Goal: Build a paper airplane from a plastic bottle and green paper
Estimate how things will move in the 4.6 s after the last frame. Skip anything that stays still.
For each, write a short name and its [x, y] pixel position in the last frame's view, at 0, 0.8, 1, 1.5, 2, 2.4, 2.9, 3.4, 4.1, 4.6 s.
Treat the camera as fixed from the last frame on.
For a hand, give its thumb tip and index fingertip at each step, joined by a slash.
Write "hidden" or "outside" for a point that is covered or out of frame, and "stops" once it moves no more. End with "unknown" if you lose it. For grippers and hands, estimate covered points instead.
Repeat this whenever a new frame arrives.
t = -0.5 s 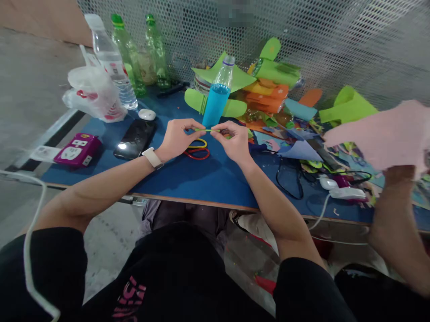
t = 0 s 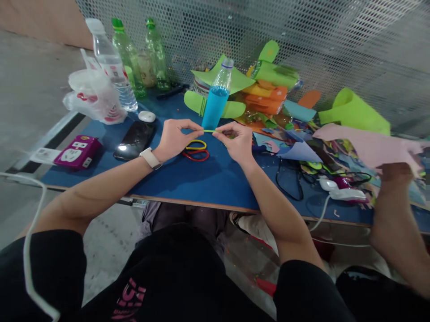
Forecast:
small green paper strip: [209, 131] [210, 137] [210, 136] [210, 138] [209, 138] [209, 132] [211, 129] [201, 122] hidden hidden
left hand: [204, 131]/[202, 132] [208, 139]/[209, 139] [210, 138]/[206, 138] [208, 138]/[203, 140] [206, 139]/[206, 140] [203, 133]/[204, 133] [199, 132]/[209, 130] [192, 126]/[196, 123] [189, 114]/[184, 99] [176, 103]/[187, 102]
right hand: [208, 131]/[214, 132] [208, 137]/[212, 139] [205, 138]/[211, 140] [205, 140]/[214, 141] [209, 139]/[212, 142] [212, 132]/[216, 136] unknown

